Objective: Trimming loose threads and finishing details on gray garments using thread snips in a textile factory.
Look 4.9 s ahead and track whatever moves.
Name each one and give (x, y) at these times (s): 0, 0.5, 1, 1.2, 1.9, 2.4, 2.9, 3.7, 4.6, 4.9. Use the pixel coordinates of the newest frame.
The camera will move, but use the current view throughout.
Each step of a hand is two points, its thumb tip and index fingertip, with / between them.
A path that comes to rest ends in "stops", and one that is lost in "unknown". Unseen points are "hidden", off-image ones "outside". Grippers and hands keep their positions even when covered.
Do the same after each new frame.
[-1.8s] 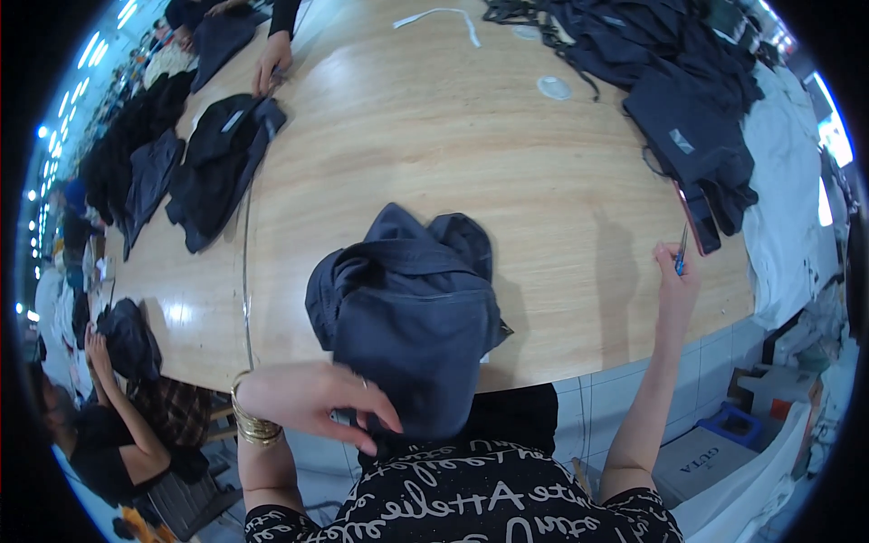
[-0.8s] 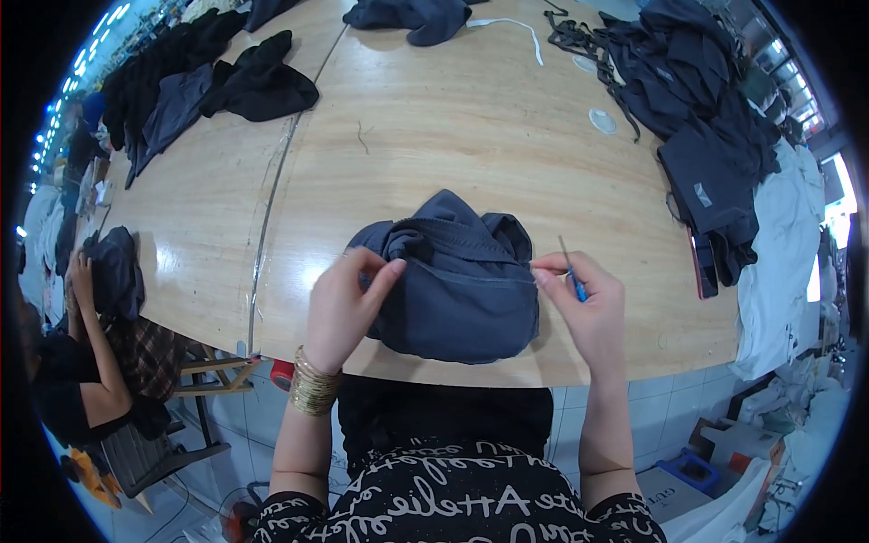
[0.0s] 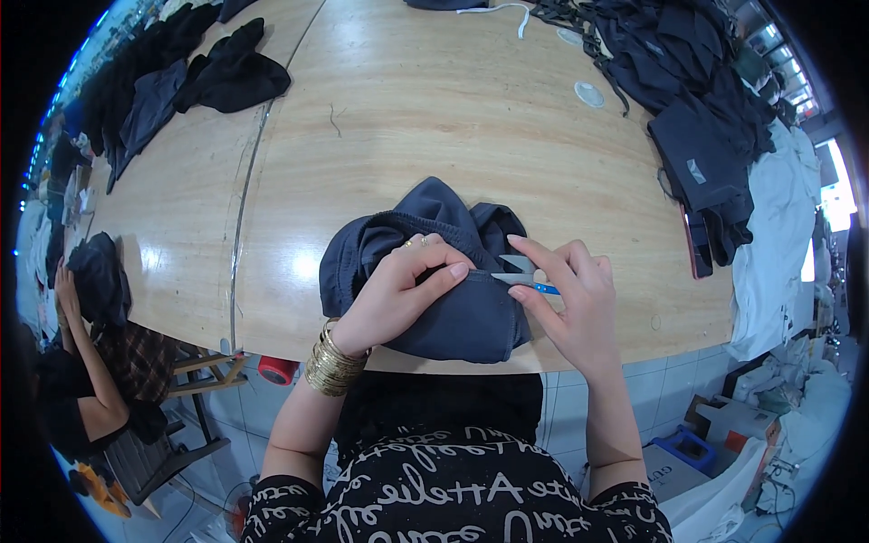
gray shorts: (428, 276) (429, 275) (428, 275) (430, 276) (429, 275) (430, 273) (430, 273) (437, 274) (445, 230) (455, 214)
blue-handled thread snips: (530, 278) (518, 284) (516, 294) (517, 296) (522, 296) (520, 297) (531, 294) (545, 285) (643, 196) (617, 180)
left hand: (464, 271)/(467, 272) (461, 272)/(467, 276) (460, 274)/(466, 277) (459, 274)/(465, 277) (459, 273)/(464, 274) (461, 274)/(467, 276) (465, 273)/(469, 279) (418, 266)/(417, 229) (295, 194)/(324, 184) (333, 209)/(320, 186)
right hand: (509, 295)/(519, 244) (508, 297)/(511, 253) (508, 305)/(508, 265) (507, 305)/(509, 264) (505, 307)/(513, 263) (497, 307)/(510, 267) (496, 286)/(501, 275) (525, 284)/(529, 262) (606, 188)/(600, 187) (578, 176)/(580, 160)

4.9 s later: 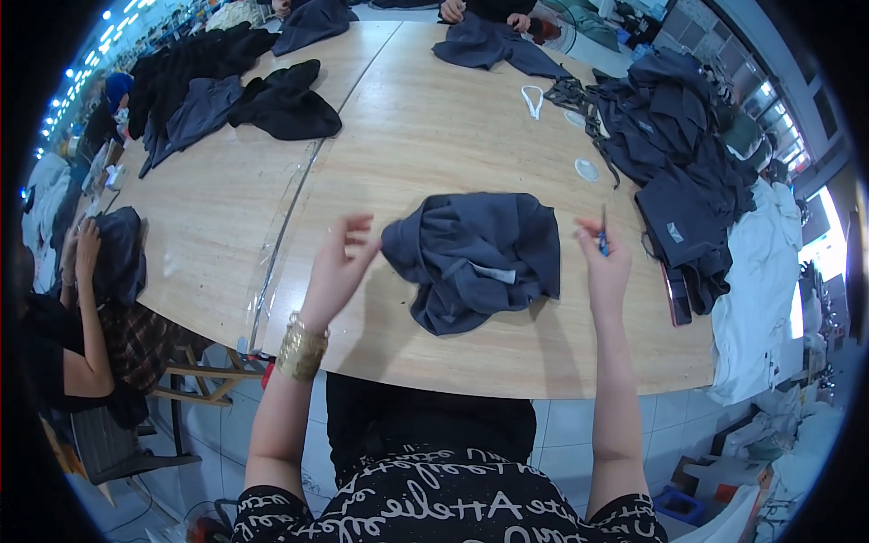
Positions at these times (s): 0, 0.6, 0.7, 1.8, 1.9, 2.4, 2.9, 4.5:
gray shorts: (472, 258) (485, 273) (466, 274) (448, 268) (446, 270) (450, 268) (469, 275) (501, 297)
blue-handled thread snips: (603, 236) (498, 312) (559, 271) (556, 275) (543, 288) (580, 291) (592, 275) (608, 296)
left hand: (374, 239)/(364, 220) (405, 240)/(426, 242) (388, 222)/(413, 224) (374, 285)/(375, 270) (368, 282)/(375, 273) (395, 296)/(385, 273) (476, 379)/(497, 341) (447, 259)/(468, 239)
right hand: (571, 234)/(574, 221) (475, 311)/(479, 306) (528, 278)/(533, 278) (538, 277)/(536, 274) (527, 288)/(522, 285) (576, 301)/(587, 283) (577, 290)/(586, 270) (577, 226)/(556, 221)

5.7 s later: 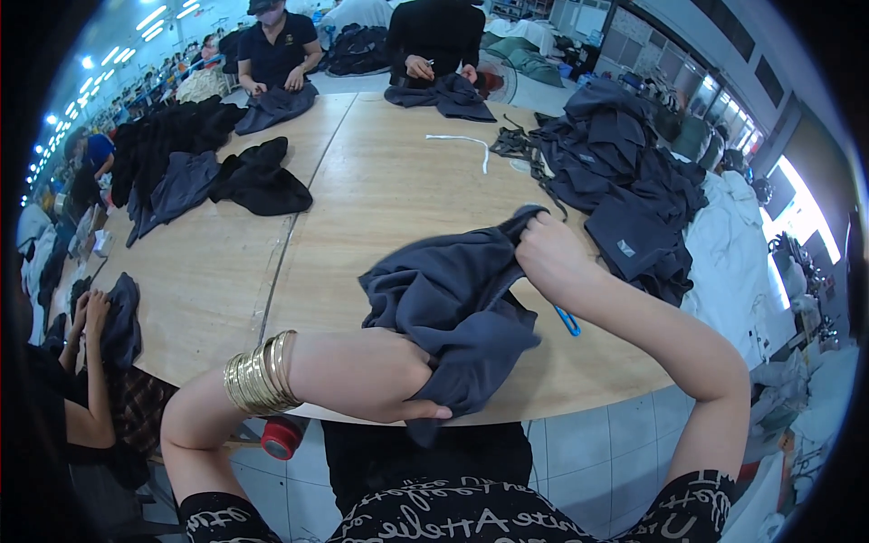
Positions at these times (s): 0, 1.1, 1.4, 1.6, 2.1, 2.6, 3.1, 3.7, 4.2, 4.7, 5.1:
gray shorts: (451, 310) (533, 349) (494, 296) (499, 227) (487, 287) (448, 344) (442, 337) (424, 340) (445, 327) stops
left hand: (446, 426)/(386, 389) (413, 316)/(366, 300) (437, 317)/(391, 298) (350, 182)/(328, 200) (343, 199)/(319, 222) (358, 357)/(345, 345) (385, 335)/(376, 338) (389, 346)/(379, 343) (409, 353)/(387, 350) (420, 357)/(393, 354) (414, 356)/(401, 338)
right hand: (539, 265)/(537, 260) (629, 297)/(633, 285) (627, 199)/(638, 211) (667, 193)/(668, 199) (641, 163)/(654, 165) (434, 329)/(430, 313) (399, 336)/(400, 328) (507, 306)/(497, 310) (427, 342)/(429, 331) (430, 342)/(435, 338) (446, 351)/(444, 358)

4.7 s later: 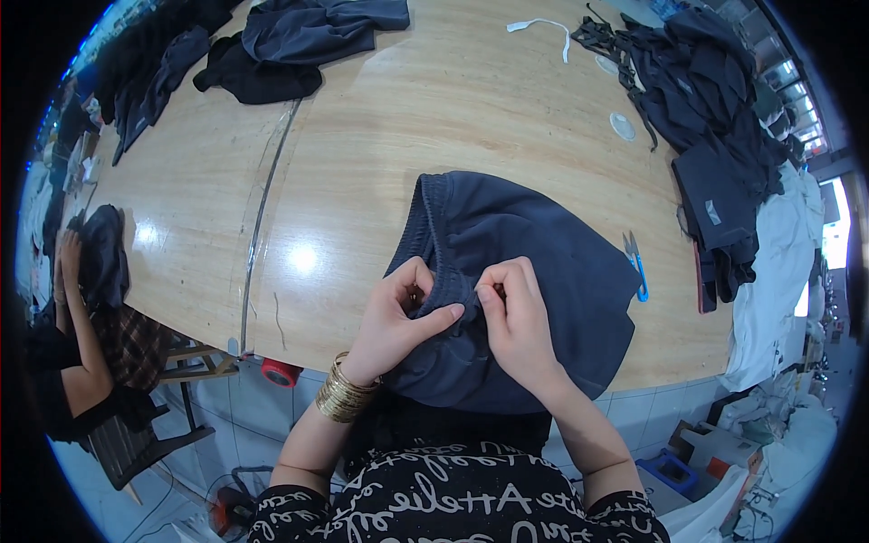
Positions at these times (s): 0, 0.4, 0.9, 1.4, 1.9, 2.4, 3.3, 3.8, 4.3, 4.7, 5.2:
gray shorts: (509, 288) (510, 291) (508, 294) (503, 292) (497, 289) (495, 288) (499, 291) (498, 290) (483, 299) (503, 294) (479, 258)
blue-handled thread snips: (635, 266) (635, 266) (641, 256) (644, 259) (469, 290) (468, 287) (507, 294) (477, 296) (533, 278) (547, 298) (648, 278)
left hand: (461, 312)/(423, 303) (453, 309)/(438, 281) (449, 301)/(456, 285) (435, 278)/(436, 278) (430, 274)/(436, 273) (434, 277)/(439, 276) (444, 293)/(439, 286) (440, 282)/(437, 283) (339, 239)/(354, 245) (421, 320)/(433, 278) (337, 264)/(322, 243)
right hand: (477, 290)/(485, 285) (499, 312)/(495, 319) (638, 251)/(650, 245) (650, 236)/(649, 233) (465, 306)/(490, 293) (468, 302)/(488, 291) (481, 302)/(497, 280) (470, 310)/(496, 298) (520, 288)/(537, 270) (540, 295)/(546, 270) (637, 272)/(635, 266)

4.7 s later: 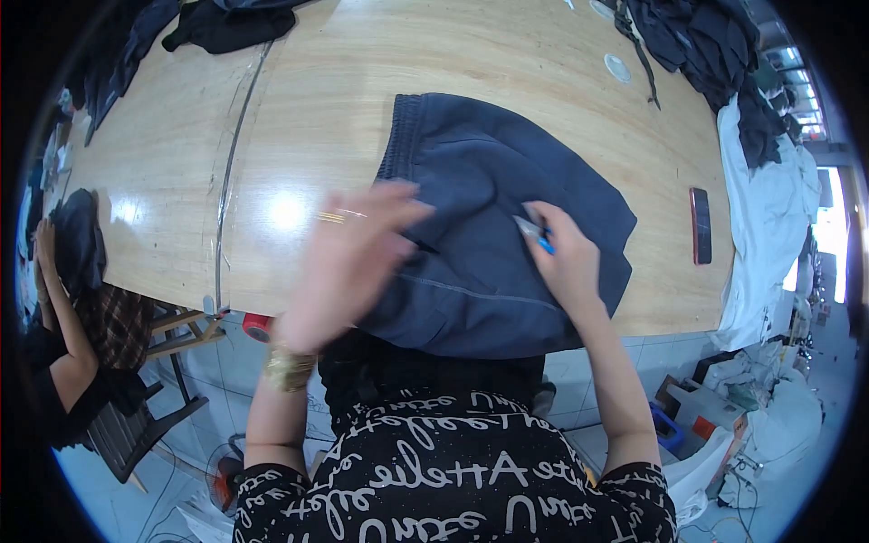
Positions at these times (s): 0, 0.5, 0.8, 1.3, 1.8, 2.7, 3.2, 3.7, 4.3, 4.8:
gray shorts: (489, 231) (462, 193) (473, 194) (518, 204) (701, 129) (737, 206) stops
blue-handled thread snips: (536, 236) (642, 221) (631, 225) (601, 236) (657, 213) (698, 195) (551, 149) (565, 153) (550, 218) (568, 226)
gray shorts: outside outside outside outside outside outside outside outside (445, 152) (425, 182)
left hand: (401, 259)/(413, 213) (310, 206)/(294, 186) (383, 232)/(371, 197) (409, 223)/(395, 150) (310, 202)/(284, 165) (305, 202)/(295, 173) (293, 15)/outside outside (394, 195)/(393, 150) (271, 273)/(280, 259)
right hand: (528, 232)/(535, 205) (631, 215)/(628, 208) (582, 212)/(577, 201) (557, 229)/(568, 186) unknown

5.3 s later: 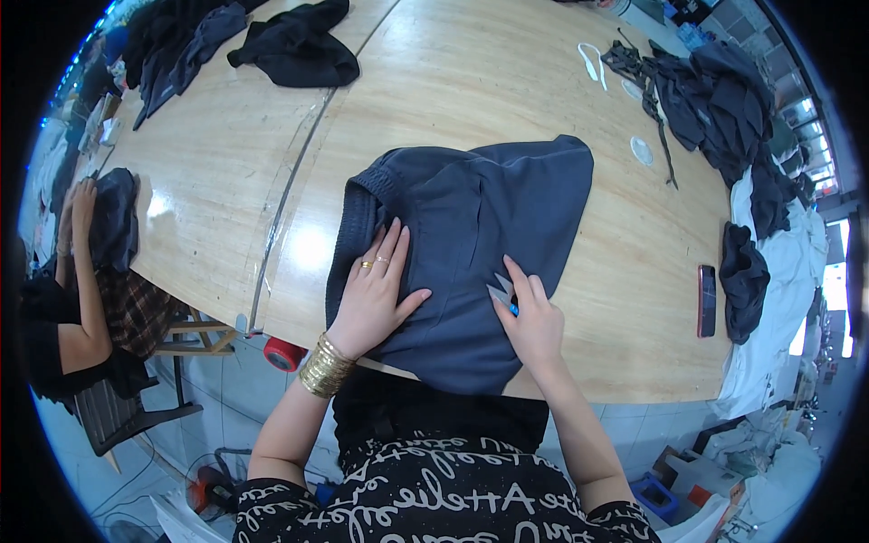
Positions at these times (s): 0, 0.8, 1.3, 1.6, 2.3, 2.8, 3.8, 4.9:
blue-handled thread snips: (505, 297) (503, 324) (526, 336) (507, 333) (709, 302) (701, 278) (692, 270) hidden
gray shorts: (459, 261) (466, 274) (470, 275) (472, 271) (465, 260) (458, 252) (470, 238) (468, 248)
left hand: (423, 292)/(408, 231) (393, 269)/(370, 225) (416, 293)/(417, 289) (439, 309)/(438, 285) (413, 300)/(416, 277) (402, 288)/(402, 269) (409, 274)/(409, 256) (410, 279)/(410, 263)
right hand: (499, 301)/(509, 259) (494, 325)/(510, 279) (494, 322)/(501, 302) (468, 322)/(479, 306) (702, 294)/(705, 294) (690, 286)/(703, 285) (686, 283)/(700, 275) (692, 284)/(705, 274)

